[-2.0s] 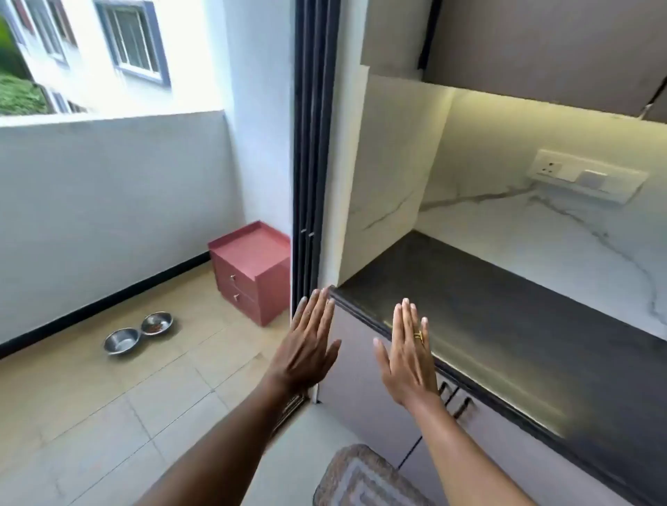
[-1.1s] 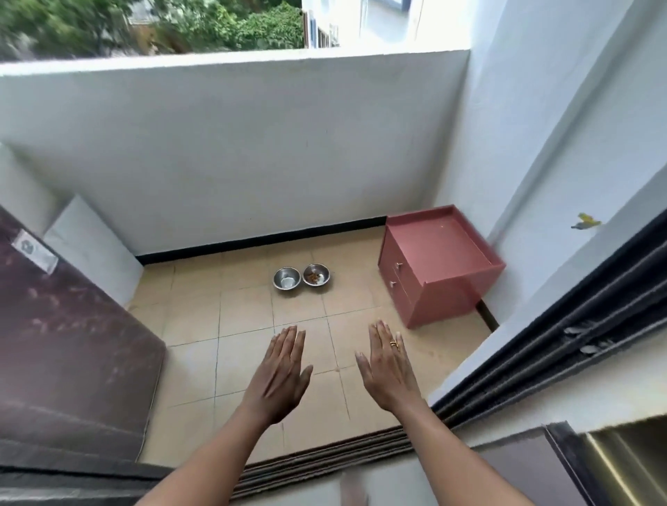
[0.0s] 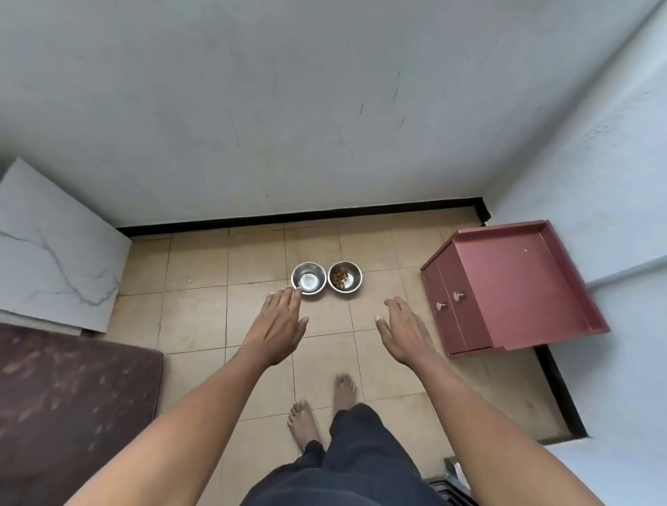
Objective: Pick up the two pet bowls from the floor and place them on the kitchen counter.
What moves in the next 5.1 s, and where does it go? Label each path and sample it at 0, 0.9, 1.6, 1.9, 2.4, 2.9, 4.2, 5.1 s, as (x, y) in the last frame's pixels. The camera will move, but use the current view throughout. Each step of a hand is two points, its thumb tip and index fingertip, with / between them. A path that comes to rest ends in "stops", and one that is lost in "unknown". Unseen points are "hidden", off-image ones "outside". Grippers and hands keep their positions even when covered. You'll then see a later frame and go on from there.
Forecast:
steel water bowl: (308, 279) (308, 279) (310, 271) (323, 252) (350, 231) (386, 309) outside outside
steel bowl with kibble: (345, 278) (345, 278) (349, 272) (367, 258) (408, 262) (469, 401) hidden hidden
left hand: (306, 318)/(296, 293) (308, 278)/(297, 271) (296, 280)/(298, 281) (305, 257)/(307, 258) (328, 225)/(327, 231) (367, 282)/(361, 288) outside unknown
right hand: (379, 317)/(388, 302) (356, 284)/(366, 281) (364, 283)/(363, 282) (382, 270)/(381, 272) (425, 278)/(424, 285) (488, 436)/(479, 449) unknown

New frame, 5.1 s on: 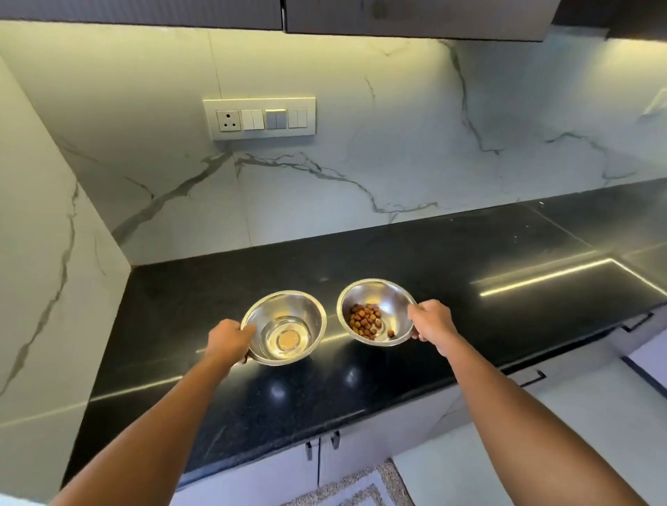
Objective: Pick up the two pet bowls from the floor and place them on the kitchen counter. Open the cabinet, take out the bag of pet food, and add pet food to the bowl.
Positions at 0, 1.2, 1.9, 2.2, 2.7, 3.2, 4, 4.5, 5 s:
steel water bowl: (283, 328) (293, 320) (292, 309) stops
steel bowl with kibble: (376, 312) (370, 300) (373, 293) stops
brown cabinet door with instruction sheet: (419, 18) (419, 18) (419, 18) (419, 18) outside outside outside outside outside
left hand: (248, 330)/(249, 348) (269, 319)/(263, 333) (263, 36)/outside (237, 36)/outside (241, 47)/outside (338, 28)/outside outside outside (486, 6)/outside
right hand: (416, 314)/(414, 326) (398, 287)/(408, 293) (342, 73)/(332, 40) (305, 47)/outside outside (424, 21)/outside outside outside (571, 21)/(564, 21)

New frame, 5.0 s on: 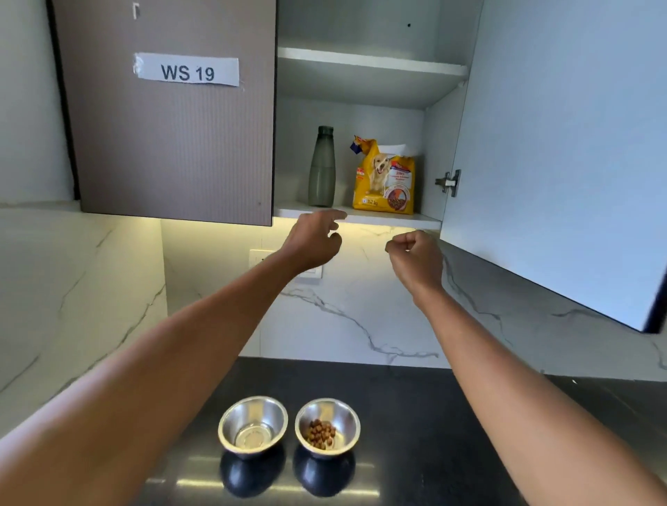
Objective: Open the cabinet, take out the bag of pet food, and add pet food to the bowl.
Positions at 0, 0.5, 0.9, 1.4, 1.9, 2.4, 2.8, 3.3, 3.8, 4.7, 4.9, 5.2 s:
yellow pet food bag: (384, 179) (384, 179) (384, 179) (383, 180) (386, 180) (382, 183) (341, 283) (272, 387) (279, 414) (273, 431) (274, 433) (276, 436)
left hand: (332, 235)/(341, 214) (342, 202)/(347, 188) (353, 194)/(355, 187) (354, 195)/(353, 193) (361, 189)/(355, 183) (364, 192)/(351, 184) (327, 294)/(315, 273) (252, 388)/(255, 376) (262, 399)/(266, 391) (276, 401)/(270, 399) (282, 403)/(277, 399) (289, 399)/(284, 396)
right hand: (390, 243)/(394, 242) (383, 182)/(399, 180) (376, 173)/(399, 167) (377, 180)/(398, 175) (378, 182)/(407, 175) (376, 185)/(407, 182) (334, 292)/(370, 280) (294, 385)/(316, 361) (305, 391)/(300, 381) (304, 409)/(290, 412) (307, 413)/(293, 414) (309, 419)/(294, 419)

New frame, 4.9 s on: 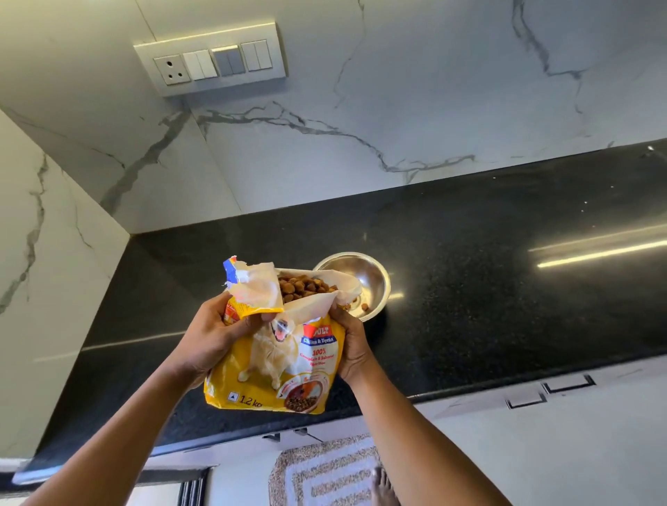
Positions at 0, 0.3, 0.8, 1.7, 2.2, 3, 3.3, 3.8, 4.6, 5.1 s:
yellow pet food bag: (276, 344) (282, 343) (285, 343) (288, 342) (288, 339) (285, 336) (284, 333) (285, 332) (280, 333) (278, 332)
left hand: (271, 323)/(267, 298) (282, 310)/(276, 290) (286, 305)/(284, 286) (293, 302)/(288, 285) (294, 296)/(290, 279) (293, 291)/(289, 279) (300, 286)/(291, 278) (296, 284)/(295, 277) (295, 283)/(289, 274) (291, 286)/(289, 272)
right hand: (317, 305)/(298, 298) (322, 304)/(302, 300) (326, 305)/(304, 303) (333, 303)/(309, 303) (333, 303)/(308, 303) (331, 303)/(303, 301) (331, 303)/(304, 302) (334, 301)/(307, 299) (331, 302)/(302, 299) (324, 304)/(296, 302)

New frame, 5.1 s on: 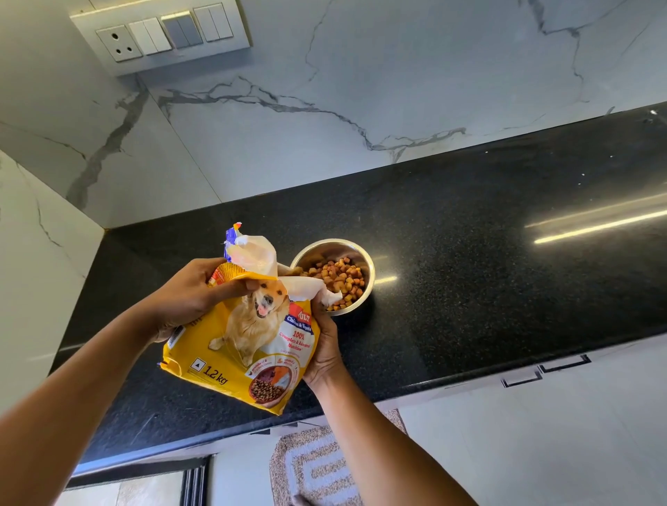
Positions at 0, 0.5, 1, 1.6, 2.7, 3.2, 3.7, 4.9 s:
yellow pet food bag: (248, 332) (247, 331) (249, 332) (246, 336) (250, 324) (251, 328) (253, 335) (130, 334)
left hand: (250, 286)/(259, 267) (247, 285)/(256, 265) (250, 282)/(256, 268) (247, 298)/(256, 274) (255, 277)/(262, 260) (246, 285)/(256, 269) (242, 297)/(252, 278) (108, 272)/(96, 251)
right hand: (302, 297)/(274, 296) (303, 295)/(274, 296) (309, 294)/(278, 294) (300, 300)/(275, 301) (314, 292)/(279, 292) (315, 284)/(279, 289) (313, 288)/(283, 291) (111, 243)/(179, 207)

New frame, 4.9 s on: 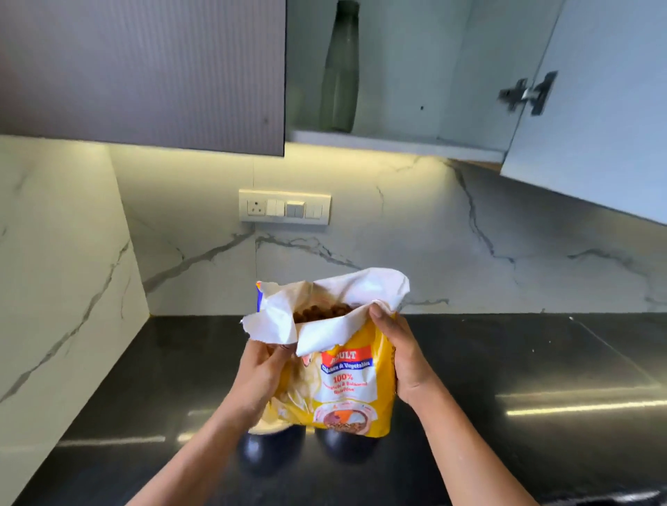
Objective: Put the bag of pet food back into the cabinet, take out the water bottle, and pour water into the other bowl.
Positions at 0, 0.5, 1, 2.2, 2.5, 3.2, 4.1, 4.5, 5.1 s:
yellow pet food bag: (331, 357) (421, 124) (430, 81) (425, 96) (422, 98) (428, 90) stops
translucent green water bottle: (341, 71) (341, 71) (341, 71) (341, 71) (341, 71) (341, 71) (341, 71) (334, 66) (395, 5)
left hand: (300, 330)/(302, 318) (390, 66)/(395, 76) (408, 40)/(409, 44) (412, 131)/(389, 111) (410, 132)/(388, 114) (393, 133)/(389, 123) (325, 154)/(326, 133) (320, 158)/(325, 135) (310, 213)/(306, 181)
right hand: (362, 310)/(340, 306) (492, 40)/(445, 57) (476, 8)/(446, 37) (434, 122)/(445, 111) (428, 126)/(437, 116) (433, 139)/(445, 122) (328, 81)/(357, 74) (321, 84)/(351, 76) (354, 77)/(386, 75)

